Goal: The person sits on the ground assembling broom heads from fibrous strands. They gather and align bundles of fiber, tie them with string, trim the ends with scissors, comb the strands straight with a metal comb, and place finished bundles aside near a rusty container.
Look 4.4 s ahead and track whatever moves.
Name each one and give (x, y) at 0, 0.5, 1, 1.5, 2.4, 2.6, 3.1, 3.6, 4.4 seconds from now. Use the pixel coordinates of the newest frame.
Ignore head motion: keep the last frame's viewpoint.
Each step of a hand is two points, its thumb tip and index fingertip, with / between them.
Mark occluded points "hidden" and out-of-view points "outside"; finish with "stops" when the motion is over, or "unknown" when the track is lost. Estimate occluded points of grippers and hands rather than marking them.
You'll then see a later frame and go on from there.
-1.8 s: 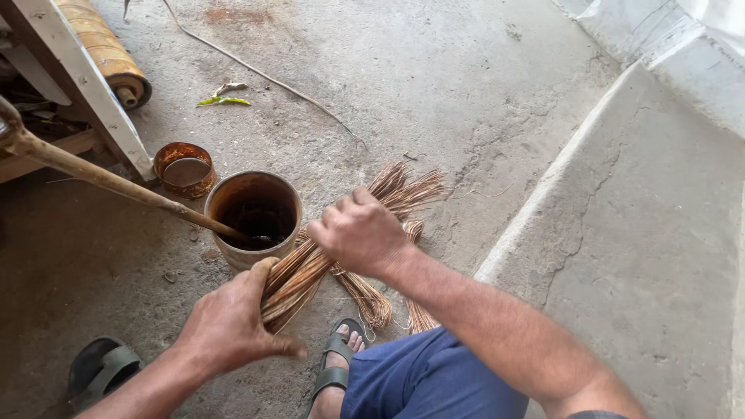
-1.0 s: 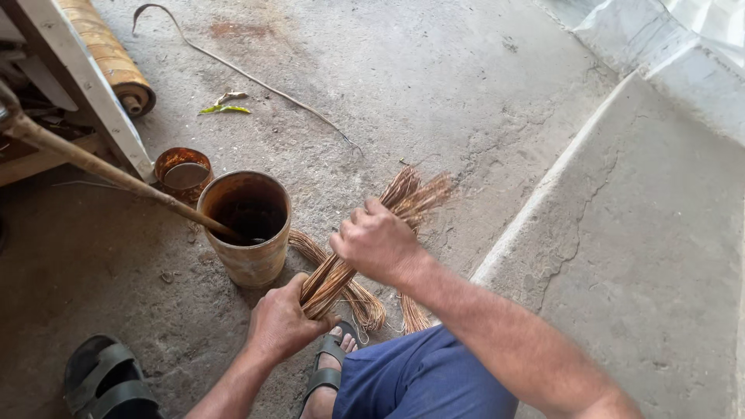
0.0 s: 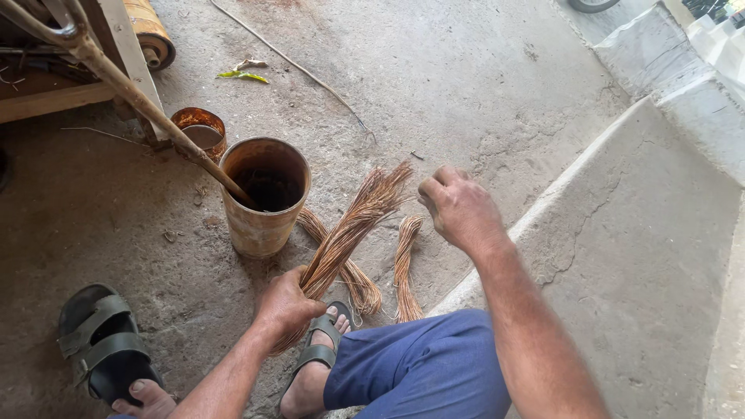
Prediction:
thick copper wire bundle: (338, 247) (328, 269) (471, 264) (338, 168) (379, 324) (437, 280) (385, 242) (383, 250) (352, 251)
left hand: (320, 310)/(308, 270) (307, 315)/(306, 273) (384, 292)/(374, 266) (299, 156)/(277, 169) (330, 298)/(344, 282) (331, 285)/(341, 266) (381, 293)/(359, 246) (381, 305)/(368, 232) (357, 293)/(358, 240)
right hand: (422, 200)/(425, 193) (443, 277)/(464, 269) (642, 136)/(614, 139) outside (464, 300)/(477, 296) (463, 246)/(458, 248) (413, 252)/(403, 239) (373, 256)/(370, 247) (379, 267)/(379, 251)

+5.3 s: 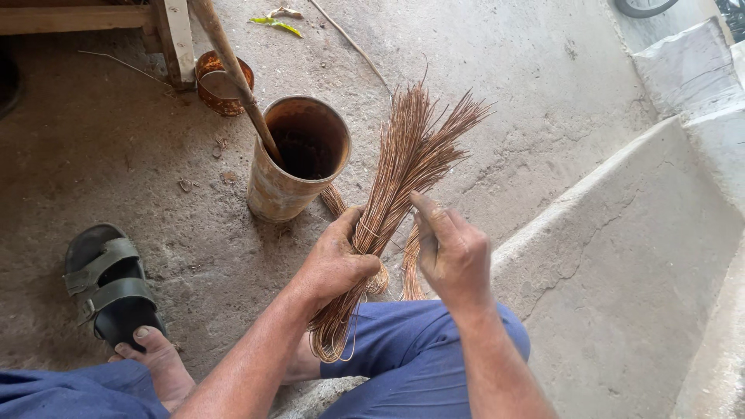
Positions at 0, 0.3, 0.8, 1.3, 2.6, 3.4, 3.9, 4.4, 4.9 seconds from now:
thick copper wire bundle: (378, 221) (381, 228) (386, 235) (391, 231) (386, 225) (387, 226) (392, 231) (375, 219) (387, 229)
left hand: (377, 266)/(378, 215) (375, 271)/(376, 220) (377, 279)/(391, 230) (374, 279)/(397, 239) (370, 279)/(401, 228) (365, 280)/(392, 225) (376, 283)/(394, 218) (374, 246)/(386, 214) (390, 229)/(386, 218)
right hand: (414, 217)/(412, 192) (413, 203)/(417, 202) (412, 238)/(419, 232) (396, 261)/(410, 231) (420, 247)/(417, 234) (411, 261)/(433, 233) (415, 238)/(413, 241) (410, 249)/(397, 234) (402, 207)/(409, 193)

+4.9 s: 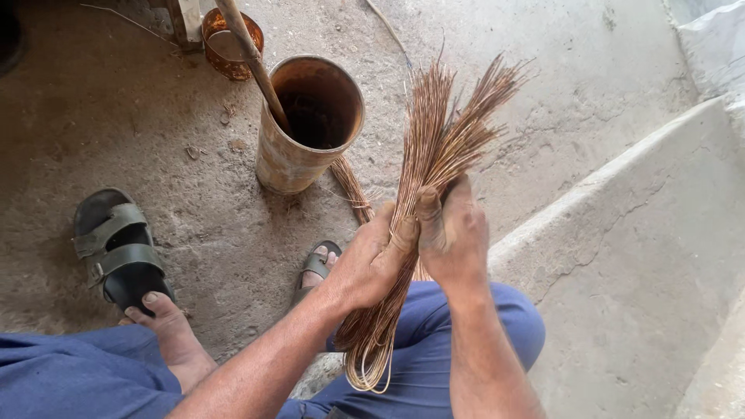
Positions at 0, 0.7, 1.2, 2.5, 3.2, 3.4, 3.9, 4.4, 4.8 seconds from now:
thick copper wire bundle: (407, 221) (494, 212) (487, 123) (305, 48) stops
tied copper wire bundle: (354, 196) (354, 196) (354, 196) (354, 196) (389, 171) (390, 169) (483, 125) (407, 161) (383, 151)
left hand: (412, 220)/(409, 205) (388, 190)/(389, 169) (337, 206)/(336, 204) (286, 243)/(285, 239) (281, 219)/(273, 224) (265, 158)/(264, 178) (408, 260)/(385, 244) (356, 244)/(341, 234) (350, 242)/(341, 241)
right hand: (426, 196)/(435, 178) (485, 285)/(469, 238) (481, 180)/(500, 144) (399, 261)/(419, 238) (363, 250)/(381, 231) (373, 254)/(387, 243) (383, 260)/(389, 248) (406, 257)/(402, 268) (415, 247)/(442, 246)

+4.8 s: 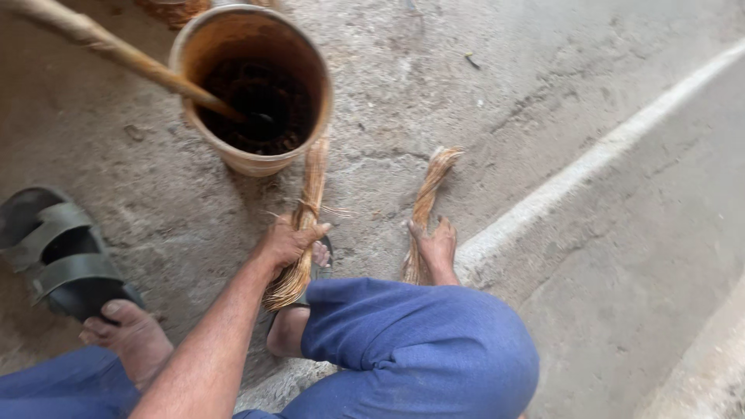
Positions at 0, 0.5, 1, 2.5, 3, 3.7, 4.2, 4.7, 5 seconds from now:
tied copper wire bundle: (305, 221) (305, 229) (350, 266) (344, 234) (354, 255) (369, 262) (371, 275) outside (418, 304)
thin twisted copper wire bundle: (424, 213) (422, 203) (452, 270) (380, 215) (390, 236) (405, 242) (402, 254) outside (451, 268)
left hand: (328, 227)/(318, 224) (324, 222)/(324, 241) (364, 227)/(379, 254) (370, 266)/(371, 216) (369, 279)/(379, 233) (397, 283)/(394, 206) (373, 259)/(382, 236) (439, 392)/(511, 349) (416, 289)/(421, 231)
right hand: (405, 221)/(436, 217) (415, 231)/(425, 218) (487, 201)/(504, 208) (397, 279)/(395, 268) (530, 247)/(532, 234) (438, 254)/(429, 252) (431, 349)/(438, 347) (571, 297)/(561, 294) (471, 359)/(455, 284)

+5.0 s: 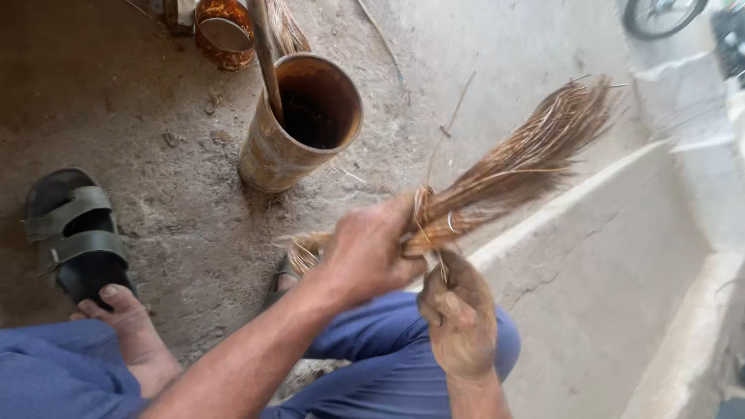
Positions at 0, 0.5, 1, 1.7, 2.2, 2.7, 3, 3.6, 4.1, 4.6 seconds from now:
tied copper wire bundle: (431, 215) (377, 233) (375, 224) (369, 219) (357, 224) (359, 215) (360, 208) (348, 217) (325, 228) (347, 236)
thin twisted copper wire bundle: (440, 229) (386, 236) (384, 228) (374, 225) (368, 230) (368, 218) (369, 210) (356, 221) (332, 234) (355, 240)
left hand: (412, 254)/(418, 209) (370, 247)/(387, 203) (371, 247)/(389, 214) (367, 206)/(374, 209) (365, 211)/(374, 221) (373, 202)/(374, 208) (357, 200)/(371, 207) (362, 213)/(362, 211) (320, 196)/(345, 229) (354, 227)/(355, 237)
right hand: (452, 303)/(439, 252) (367, 239)/(380, 205) (386, 209)/(384, 190) (396, 220)/(377, 206) (391, 225)/(384, 228) (381, 230)/(378, 211) (372, 228)/(381, 231) (371, 238)/(380, 222) (339, 253)/(343, 260) (362, 271)/(385, 250)

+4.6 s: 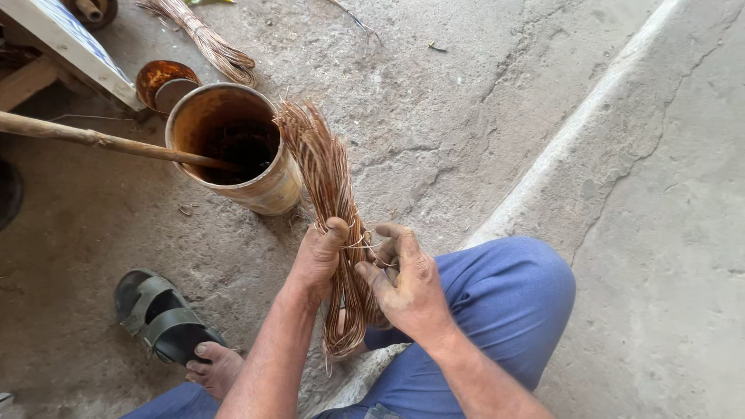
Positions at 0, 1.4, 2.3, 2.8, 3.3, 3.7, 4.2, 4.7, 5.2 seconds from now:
tied copper wire bundle: (340, 233) (325, 224) (336, 215) (346, 216) (340, 207) (341, 209) (327, 205) (320, 209) (333, 202)
thin twisted copper wire bundle: (350, 233) (340, 225) (345, 214) (357, 216) (349, 206) (350, 207) (336, 203) (330, 207) (342, 201)
left hand: (334, 226)/(358, 226) (341, 203)/(351, 220) (373, 208)/(359, 204) (383, 219)/(366, 202) (376, 210)/(364, 210) (377, 212)/(363, 202) (367, 205)/(356, 203) (354, 207)/(350, 213) (371, 207)/(357, 180)
right hand: (363, 266)/(379, 232) (384, 282)/(369, 287) (367, 250)/(368, 234) (368, 248)/(368, 240) (365, 257)/(367, 245) (375, 231)/(366, 240) (374, 238)/(379, 232) (353, 260)/(368, 239) (344, 285)/(388, 204)

